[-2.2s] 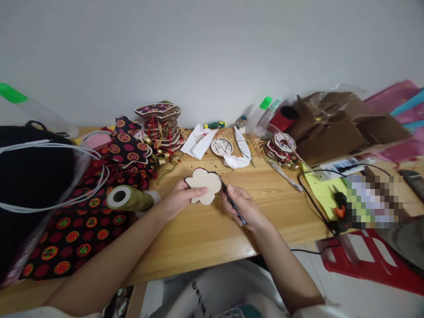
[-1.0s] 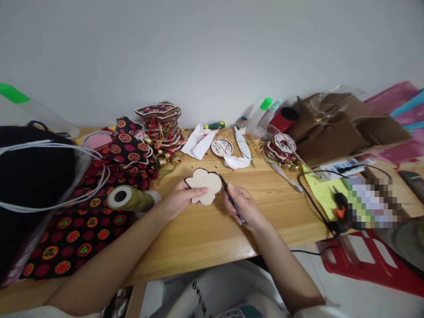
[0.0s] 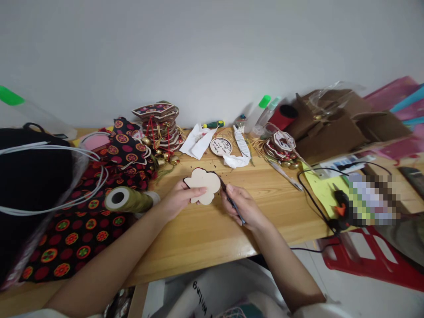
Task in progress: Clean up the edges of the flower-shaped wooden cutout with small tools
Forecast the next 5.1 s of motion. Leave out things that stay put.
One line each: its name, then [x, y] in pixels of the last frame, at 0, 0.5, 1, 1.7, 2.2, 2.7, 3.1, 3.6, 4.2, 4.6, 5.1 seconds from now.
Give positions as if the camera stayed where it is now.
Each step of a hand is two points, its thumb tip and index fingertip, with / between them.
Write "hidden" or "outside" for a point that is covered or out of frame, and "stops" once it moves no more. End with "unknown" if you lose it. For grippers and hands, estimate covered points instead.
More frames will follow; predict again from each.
right hand: [228, 184]/[224, 200] [227, 184]/[226, 201] [226, 185]/[225, 201] [227, 184]/[225, 200] [226, 184]/[226, 201] [226, 184]/[227, 202] [227, 183]/[228, 202] [227, 182]/[223, 197] [228, 184]/[221, 195] [227, 183]/[221, 189] [229, 183]/[225, 191]

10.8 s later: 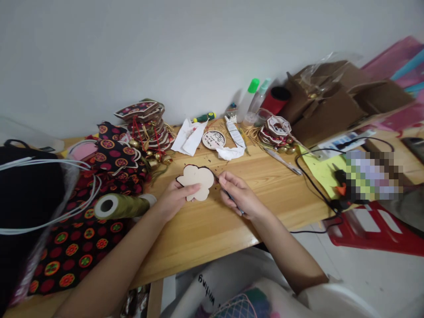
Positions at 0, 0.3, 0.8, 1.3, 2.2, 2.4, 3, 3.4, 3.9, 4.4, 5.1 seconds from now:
blue-handled thread snips: [227, 193] [228, 193] [229, 194] [229, 194] [230, 192] [229, 195] [230, 193] [229, 194] [230, 194] [230, 193] [231, 185]
right hand: [220, 177]/[221, 186] [221, 176]/[219, 186] [222, 177]/[218, 187] [222, 177]/[218, 188] [222, 177]/[223, 187] [221, 178]/[222, 188] [221, 179]/[223, 188] [220, 179]/[222, 189] [221, 179]/[223, 189] [221, 177]/[221, 187] [229, 168]/[220, 175]

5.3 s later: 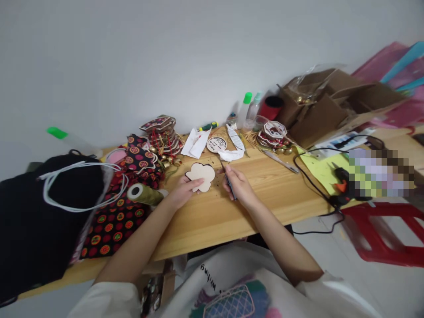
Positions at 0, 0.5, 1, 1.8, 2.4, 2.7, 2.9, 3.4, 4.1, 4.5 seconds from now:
flower-shaped wooden cutout with fabric backing: [201, 177] [210, 178] [224, 197] [217, 179] [217, 177] [219, 176] [219, 174] [215, 170] [213, 169] [206, 166]
blue-handled thread snips: [229, 181] [239, 176] [240, 178] [233, 163] [233, 165] [232, 165] [230, 168] [231, 166] [232, 166] [228, 168]
left hand: [207, 181]/[205, 178] [205, 178]/[211, 167] [214, 197]/[234, 185] [201, 175]/[209, 165] [201, 176]/[204, 166] [204, 176]/[206, 171] [205, 174]/[205, 173] [204, 170]/[202, 176] [213, 176]/[209, 175] [206, 170]/[205, 175]
right hand: [225, 166]/[218, 174] [240, 159]/[230, 169] [232, 172]/[230, 171] [220, 163]/[225, 168] [221, 164]/[226, 169] [221, 165]/[224, 170] [220, 174]/[220, 172] [223, 161]/[230, 171] [221, 166]/[226, 169] [228, 154]/[222, 172]

